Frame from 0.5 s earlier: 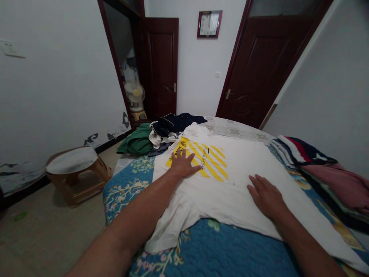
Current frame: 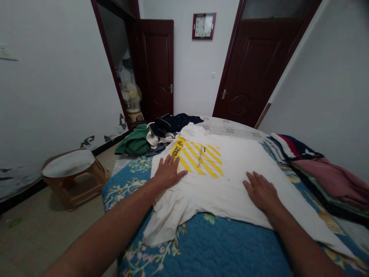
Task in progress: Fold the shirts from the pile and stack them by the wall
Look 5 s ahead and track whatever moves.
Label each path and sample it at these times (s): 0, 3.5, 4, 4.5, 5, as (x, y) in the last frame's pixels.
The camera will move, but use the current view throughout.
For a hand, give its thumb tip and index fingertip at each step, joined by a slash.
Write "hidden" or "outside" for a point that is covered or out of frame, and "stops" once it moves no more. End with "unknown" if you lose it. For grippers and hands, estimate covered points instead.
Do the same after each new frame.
white T-shirt with yellow striped print: (224, 177) (219, 157) (219, 157) (216, 154) (216, 155)
left hand: (187, 171)/(179, 158) (175, 145)/(173, 146) (166, 153)/(166, 149) (165, 151)/(163, 149) (163, 152)/(163, 149)

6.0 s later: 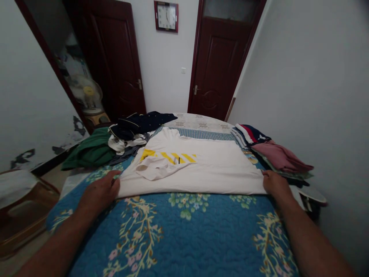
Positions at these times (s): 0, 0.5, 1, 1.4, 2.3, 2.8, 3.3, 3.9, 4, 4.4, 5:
left hand: (119, 178)/(120, 173) (142, 170)/(145, 160) (144, 152)/(143, 152) (148, 157)/(150, 149) (157, 167)/(154, 156) (157, 167)/(152, 155) (152, 164)/(153, 155) (148, 162)/(149, 151) (148, 162)/(150, 151) (161, 168)/(165, 161) (162, 170)/(160, 159)
right hand: (264, 176)/(260, 174) (241, 165)/(238, 164) (214, 168)/(213, 167) (214, 168)/(213, 167) (198, 166)/(197, 166) (171, 155)/(170, 156) (176, 153)/(175, 151) (180, 151)/(178, 148) (182, 150)/(180, 147) (175, 158)/(176, 159) (165, 163)/(162, 160)

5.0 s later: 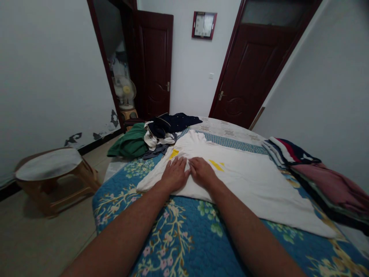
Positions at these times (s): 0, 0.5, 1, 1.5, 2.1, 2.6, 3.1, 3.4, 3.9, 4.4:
left hand: (190, 171)/(187, 160) (186, 168)/(184, 158) (186, 167)/(183, 157) (176, 159)/(173, 154) (172, 159)/(171, 154) (165, 164)/(160, 158) (143, 170)/(145, 167) (154, 158)/(158, 153) (174, 160)/(176, 158) (175, 150)/(174, 152)
right hand: (193, 165)/(189, 161) (187, 172)/(186, 162) (230, 182)/(236, 172) (285, 186)/(283, 185) (286, 184)/(284, 181) (280, 185)/(280, 182) (278, 186)/(279, 183) stops

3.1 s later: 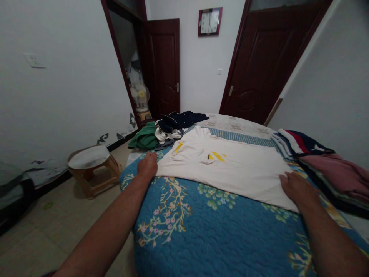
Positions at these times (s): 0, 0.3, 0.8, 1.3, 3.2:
left hand: (154, 158)/(156, 157) (162, 148)/(166, 145) (179, 151)/(181, 150) (181, 143)/(180, 145) (189, 141)/(191, 139)
right hand: (281, 176)/(285, 174) (281, 176)/(285, 173) (281, 177)/(284, 174) (282, 178)/(285, 174) (273, 166)/(275, 163)

